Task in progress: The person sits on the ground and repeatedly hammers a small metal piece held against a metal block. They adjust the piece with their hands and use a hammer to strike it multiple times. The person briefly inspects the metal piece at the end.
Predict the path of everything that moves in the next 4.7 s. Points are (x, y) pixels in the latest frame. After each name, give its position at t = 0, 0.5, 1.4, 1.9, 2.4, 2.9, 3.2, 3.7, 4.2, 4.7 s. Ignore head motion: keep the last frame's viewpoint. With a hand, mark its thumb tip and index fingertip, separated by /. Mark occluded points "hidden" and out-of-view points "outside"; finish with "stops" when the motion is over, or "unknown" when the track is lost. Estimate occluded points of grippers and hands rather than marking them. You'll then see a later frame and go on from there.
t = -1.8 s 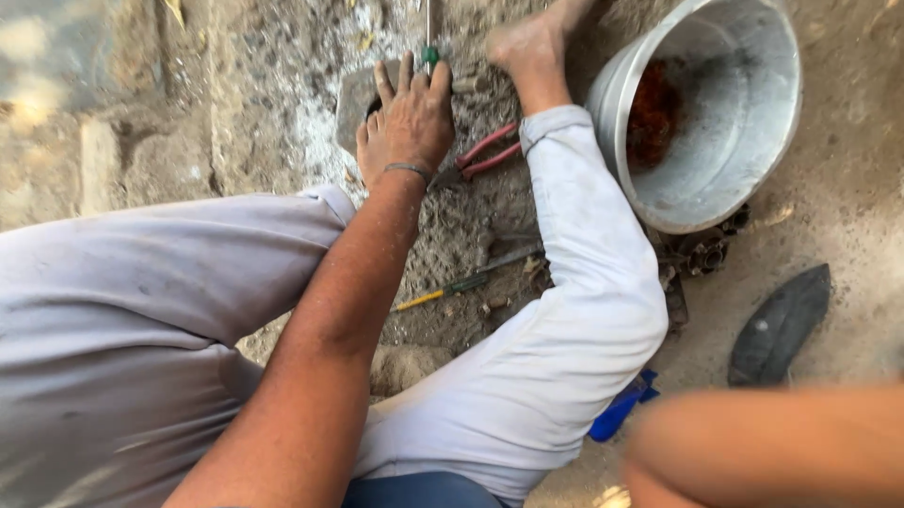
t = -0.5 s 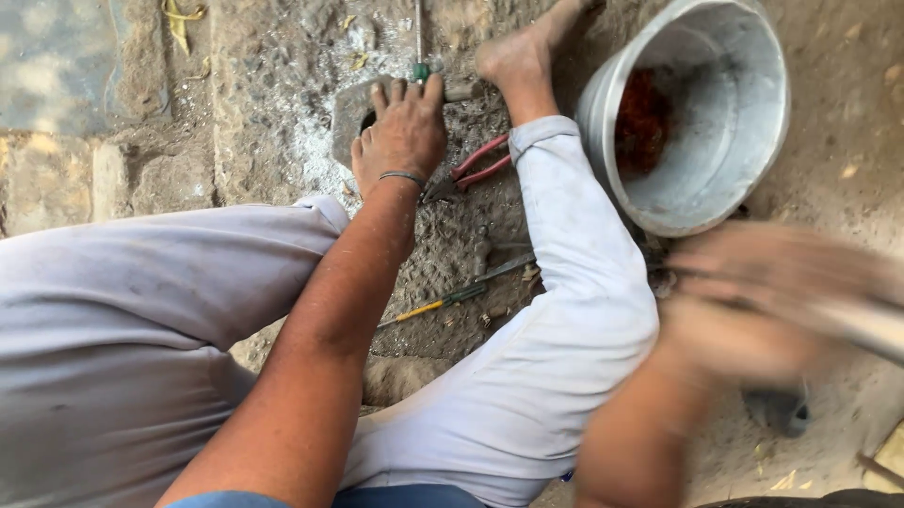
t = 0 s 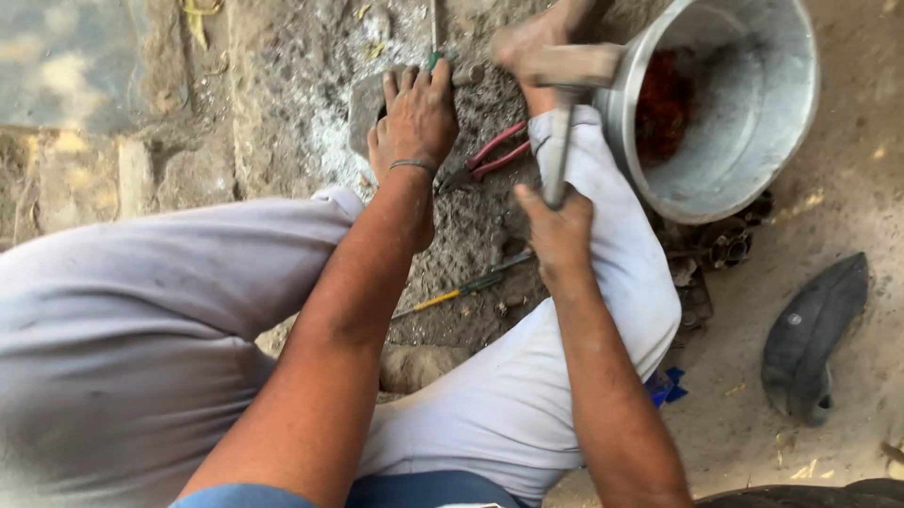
steel hammer: (562, 113) (645, 200) (602, 171) (579, 155) (587, 158) (555, 151) (538, 148) (582, 123) (643, 136) (497, 138)
steel chisel: (460, 78) (391, 68) (461, 79) (394, 72) (423, 86) (464, 86) (441, 81) (409, 75) (432, 93) (415, 82)
left hand: (441, 85)/(442, 66) (415, 65)/(405, 70) (439, 97)/(445, 76) (424, 70)/(411, 70) (437, 84)/(426, 80) (444, 98)/(445, 85) (449, 101)/(439, 66) (430, 79)/(417, 72) (437, 93)/(432, 88) (446, 111)/(442, 84)
right hand: (530, 195)/(538, 205) (578, 204)/(583, 215) (508, 23)/(524, 18) (529, 204)/(536, 217) (544, 203)/(550, 217) unknown

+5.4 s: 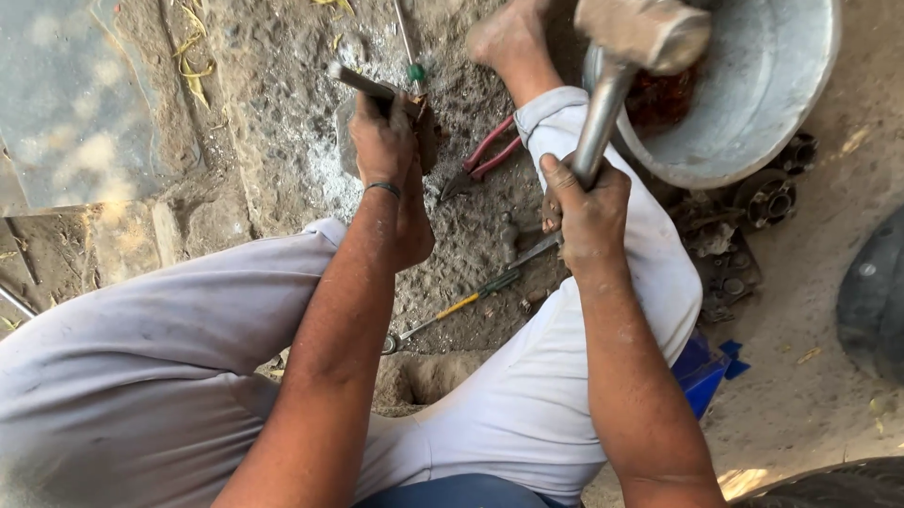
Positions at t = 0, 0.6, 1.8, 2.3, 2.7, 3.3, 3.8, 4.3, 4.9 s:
steel hammer: (609, 92) outside (554, 122) (527, 138) (490, 159) (505, 156) (560, 139) (564, 146) (478, 151)
steel chisel: (370, 86) (444, 110) (386, 89) (408, 100) (444, 125) (442, 124) (352, 96) (382, 102) (407, 113)
left hand: (400, 91)/(390, 86) (438, 131)/(423, 113) (414, 93)/(399, 90) (423, 105)/(408, 99) (433, 130)/(427, 114) (439, 129)/(425, 106) (380, 81)/(365, 83) (408, 97)/(394, 98) (428, 122)/(417, 100)
right hand: (546, 161)/(559, 183) (746, 219)/(737, 213) (507, 175)/(525, 186) (494, 181)/(509, 189) (475, 209)/(493, 216) (470, 215)/(487, 221) (506, 182)/(516, 199) (510, 181)/(520, 201) (462, 208)/(477, 219)

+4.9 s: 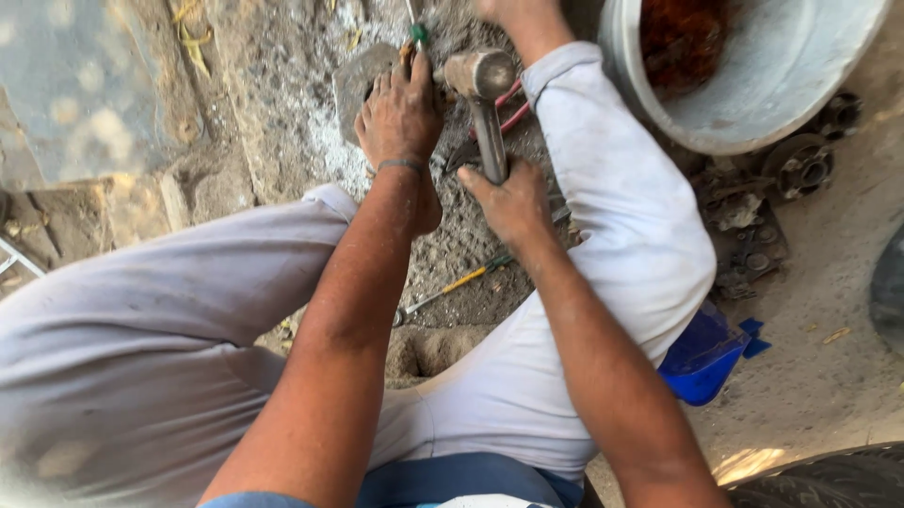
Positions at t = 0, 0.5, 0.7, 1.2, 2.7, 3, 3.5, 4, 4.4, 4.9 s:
steel hammer: (483, 113) (489, 100) (517, 123) (588, 122) (562, 121) (561, 121) (561, 122) (562, 123) (563, 124) (553, 121)
steel chisel: (409, 75) (432, 85) (440, 89) (354, 32) (403, 44) (409, 51) hidden hidden hidden (401, 38)
left hand: (432, 84)/(420, 60) (431, 86)/(424, 67) (423, 84)/(421, 74) (361, 43)/(361, 30) (397, 66)/(391, 54) (395, 66)/(389, 59) (393, 14)/(394, 31) (424, 29)/(420, 34) (425, 33)/(423, 35) (411, 45)/(410, 42)
right hand: (466, 175)/(483, 186) (490, 155)/(502, 162) (481, 180)/(496, 187) (534, 167)/(542, 181) (515, 171)/(524, 185) (514, 171)/(526, 186) (515, 172)/(525, 186) (513, 173)/(523, 187) (516, 173)/(526, 187) (508, 174)/(515, 187)

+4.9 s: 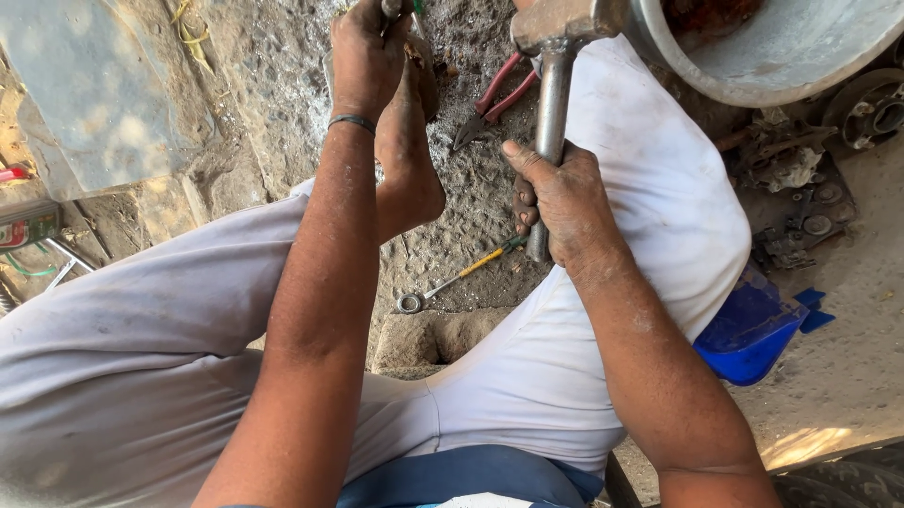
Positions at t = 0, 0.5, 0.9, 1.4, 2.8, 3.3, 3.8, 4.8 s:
steel hammer: (554, 85) (551, 85) (550, 88) (549, 92) (540, 91) (536, 91) (536, 92) (527, 90)
steel chisel: (390, 8) (357, 3) (414, 29) (400, 23) hidden hidden hidden (356, 15)
left hand: (401, 15)/(401, 12) (375, 3)/(371, 17) (397, 37)/(407, 34) (390, 42)/(395, 10) outside/(396, 3) outside/(401, 14) outside/(390, 9) (381, 20)/(376, 18)

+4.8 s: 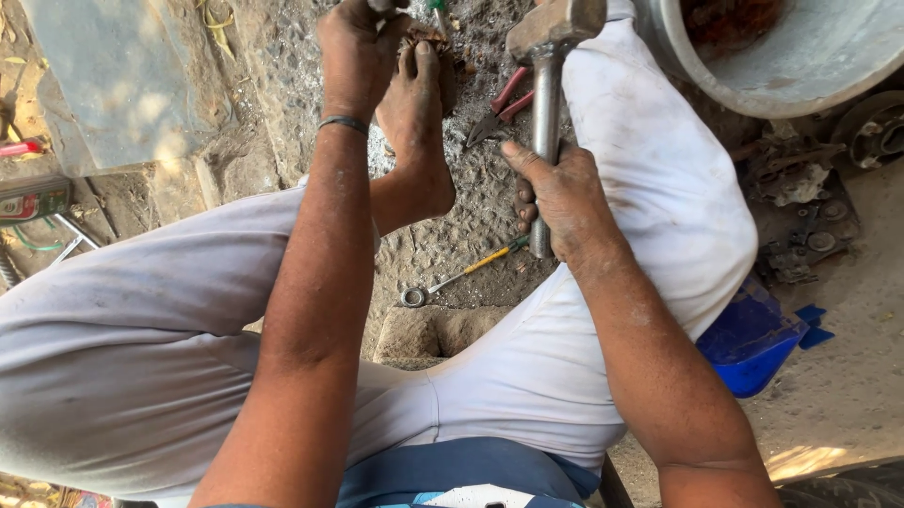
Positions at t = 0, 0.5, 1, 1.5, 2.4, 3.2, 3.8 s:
steel hammer: (547, 87) (548, 90) (547, 91) (544, 92) (476, 22) outside (497, 54)
steel chisel: (381, 7) (371, 18) (369, 24) (389, 41) outside outside outside
left hand: (406, 13)/(401, 11) (407, 25)/(390, 33) (395, 24)/(393, 30) (406, 34)/(414, 31) outside outside (409, 3)/outside
right hand: (506, 149)/(518, 161) (507, 149)/(518, 160) (508, 150)/(519, 163) (504, 151)/(517, 161) (471, 73)/(486, 83) (520, 38)/(541, 43) (508, 122)/(530, 110)

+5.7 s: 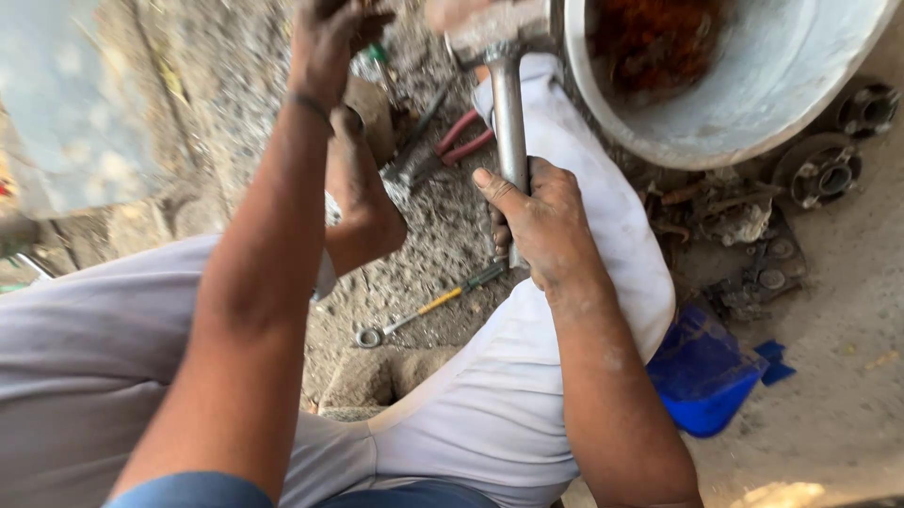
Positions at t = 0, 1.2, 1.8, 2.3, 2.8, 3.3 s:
steel hammer: (507, 99) (436, 142) (425, 208) stops
small metal piece with copper winding: hidden (384, 50) (409, 71) (493, 46) (580, 35) (600, 40)
right hand: (477, 173)/(489, 190) (460, 182)/(472, 166) (472, 66)/(457, 78) (501, 43)/(502, 47) (599, 41)/(580, 43) (580, 40)/(558, 47)

